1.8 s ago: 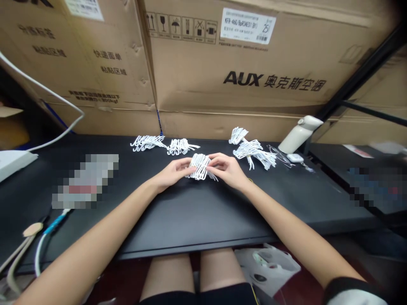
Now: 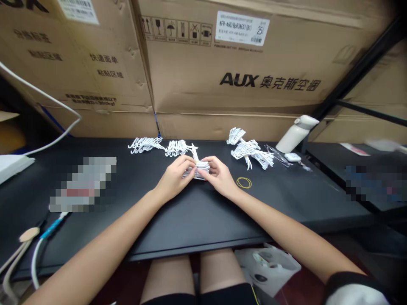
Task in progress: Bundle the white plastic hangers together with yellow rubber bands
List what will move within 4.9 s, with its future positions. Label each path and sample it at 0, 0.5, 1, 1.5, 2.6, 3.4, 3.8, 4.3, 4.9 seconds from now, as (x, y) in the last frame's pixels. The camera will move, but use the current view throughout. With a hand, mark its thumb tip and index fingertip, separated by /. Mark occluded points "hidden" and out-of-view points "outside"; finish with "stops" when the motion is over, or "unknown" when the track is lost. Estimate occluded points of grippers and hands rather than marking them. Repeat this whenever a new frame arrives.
banded bundle of white plastic hangers: (199, 166) (197, 167) (200, 163) (199, 163) (190, 158) (190, 169) (190, 169) (193, 163) (229, 146)
left hand: (195, 169)/(197, 170) (195, 168)/(193, 169) (195, 172)/(195, 163) (196, 171)/(195, 163) (188, 157)/(193, 159) (193, 160)/(197, 162) (192, 159)/(194, 158) (185, 153)/(194, 156) (185, 152)/(191, 156)
right hand: (200, 171)/(202, 163) (202, 168)/(204, 164) (206, 164)/(208, 159) (206, 164)/(208, 159) (207, 159)/(208, 158) (201, 169)/(200, 171) (201, 173)/(199, 170) (209, 163)/(207, 162) (237, 143)/(236, 144)

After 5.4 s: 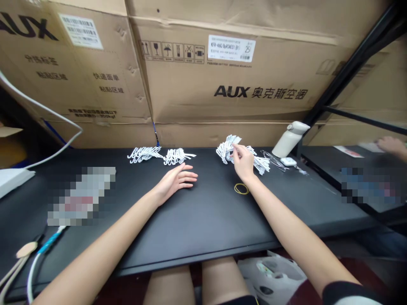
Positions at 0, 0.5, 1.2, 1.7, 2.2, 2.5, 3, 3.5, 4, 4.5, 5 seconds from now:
loose pile of white plastic hangers: (176, 156) (176, 156) (176, 156) (176, 156) (174, 161) (176, 174) (178, 175) (175, 177) stops
small stack of white plastic hangers: hidden hidden hidden hidden hidden hidden (191, 174) (199, 159) (183, 171) (169, 160) (175, 165)
left hand: (185, 164)/(193, 168) (187, 165)/(193, 170) (192, 170)/(193, 173) (164, 167)/(163, 156) (175, 172)/(176, 163) (180, 174)/(181, 171) (185, 181)/(190, 171) (188, 186)/(188, 169) (186, 175)/(187, 168) (172, 161)/(170, 164) (181, 166)/(176, 169)
right hand: (235, 148)/(231, 145) (224, 155)/(222, 151) (217, 159)/(222, 148) (197, 165)/(197, 158) (182, 170)/(178, 158) (194, 180)/(184, 168) (195, 175)/(195, 170) (206, 162)/(206, 157) (192, 176)/(191, 173) (196, 175)/(194, 175) (200, 175)/(198, 175)

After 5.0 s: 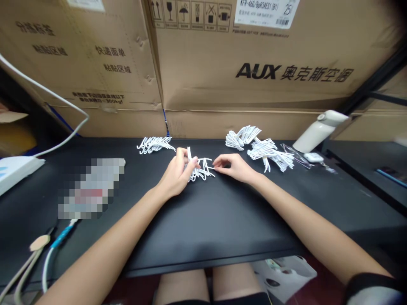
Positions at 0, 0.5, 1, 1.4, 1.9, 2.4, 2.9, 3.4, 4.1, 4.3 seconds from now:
small stack of white plastic hangers: (190, 157) (193, 159) (196, 158) (198, 159) (199, 164) (198, 162) (194, 157) (198, 159) (191, 154) (196, 159)
white plastic hanger: (206, 168) (219, 153) (209, 158) (205, 162) (202, 165) hidden hidden hidden hidden hidden
left hand: (197, 158)/(191, 162) (200, 163)/(195, 162) (202, 163)/(198, 158) (204, 166)/(201, 158) (205, 167)/(203, 161) (205, 167)/(202, 161) (201, 159)/(197, 157) (204, 164)/(200, 160) (199, 155)/(194, 155) (203, 162)/(198, 159)
right hand: (215, 169)/(214, 169) (227, 158)/(224, 160) (215, 165)/(211, 165) (215, 166)/(209, 167) (213, 171)/(206, 172) (215, 172)/(207, 175) (216, 166)/(212, 160) (214, 169)/(207, 168) (211, 169)/(208, 168) (209, 173)/(207, 175)

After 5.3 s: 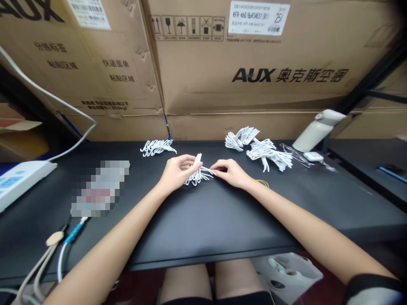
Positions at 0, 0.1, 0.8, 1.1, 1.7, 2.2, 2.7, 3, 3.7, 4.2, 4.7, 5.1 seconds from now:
small stack of white plastic hangers: (197, 163) (197, 163) (197, 163) (198, 163) (191, 157) (193, 156) (195, 159) (197, 160) (194, 159) (193, 159) (195, 162) (197, 162)
white plastic hanger: hidden hidden hidden (206, 174) (212, 149) (206, 153) (200, 160) hidden hidden hidden hidden hidden
white plastic hanger: hidden hidden hidden hidden hidden hidden hidden hidden hidden (200, 174) (219, 154) (204, 161)
left hand: (203, 165)/(199, 163) (203, 165)/(200, 164) (204, 166)/(200, 165) (204, 167)/(201, 165) (198, 157)/(195, 153) (197, 159)/(195, 152) (201, 162)/(197, 153) (203, 164)/(199, 156) (199, 160)/(196, 153) (197, 158)/(194, 155) (200, 164)/(197, 158) (202, 164)/(199, 159)
right hand: (212, 172)/(210, 174) (213, 172)/(210, 174) (212, 174)/(211, 177) (219, 172)/(216, 175) (219, 159)/(218, 159) (217, 161)/(215, 161) (212, 168)/(210, 169) (214, 167)/(212, 168) (213, 167)/(211, 168) (209, 177)/(210, 180) (226, 163)/(228, 165) (212, 169)/(213, 171)

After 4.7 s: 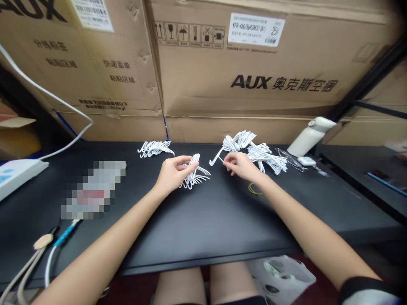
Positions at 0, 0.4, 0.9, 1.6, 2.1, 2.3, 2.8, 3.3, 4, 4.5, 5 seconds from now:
small stack of white plastic hangers: (193, 164) (195, 164) (198, 165) (187, 157) (189, 161) (190, 162) (193, 164) (189, 160) (193, 163) (188, 161) (182, 156)
white plastic hanger: (217, 157) (202, 163) (202, 165) hidden hidden hidden hidden hidden hidden hidden hidden
white plastic hanger: hidden hidden hidden hidden (198, 175) (211, 171) (199, 163) (203, 159) (197, 162) hidden hidden
left hand: (198, 166)/(195, 160) (200, 166)/(197, 161) (202, 167)/(200, 162) (195, 155)/(192, 153) (198, 158)/(194, 157) (198, 160)/(195, 158) (200, 163)/(196, 158) (198, 159)/(193, 155) (200, 163)/(196, 157) (195, 158)/(194, 154) (188, 151)/(188, 150)
right hand: (223, 166)/(225, 168) (210, 171)/(210, 173) (206, 175)/(205, 178) (211, 168)/(208, 175) (210, 178)/(208, 180) (221, 172)/(220, 174) (210, 171)/(210, 173) (213, 165)/(213, 167) (208, 171)/(207, 173) (210, 168)/(208, 173) (212, 177)/(209, 180)

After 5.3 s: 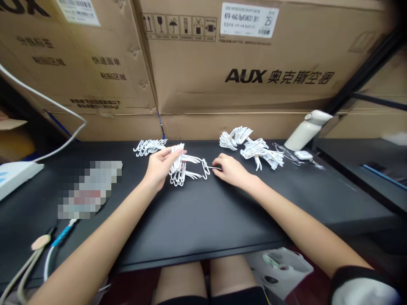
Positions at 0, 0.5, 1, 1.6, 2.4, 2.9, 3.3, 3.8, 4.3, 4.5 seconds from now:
small stack of white plastic hangers: (178, 155) (184, 157) (190, 162) (192, 163) (191, 165) (181, 158) (183, 160) (180, 159) stops
white plastic hanger: (205, 168) (203, 157) (198, 162) hidden hidden hidden hidden hidden hidden hidden
white plastic hanger: hidden hidden hidden hidden hidden hidden hidden hidden (203, 171) (211, 164)
left hand: (183, 149)/(184, 149) (192, 156)/(189, 151) (197, 164)/(195, 155) (198, 165)/(195, 156) (199, 167)/(197, 158) (191, 155)/(187, 153) (193, 158)/(188, 153) (187, 152)/(187, 154) stops
right hand: (217, 170)/(214, 171) (207, 162)/(209, 163) (204, 168)/(203, 172) (202, 173)/(197, 173) (201, 173)/(195, 173) (204, 174)/(198, 159) (203, 175)/(199, 171) (204, 176)/(201, 178) (214, 174)/(215, 175) (221, 166)/(221, 168)

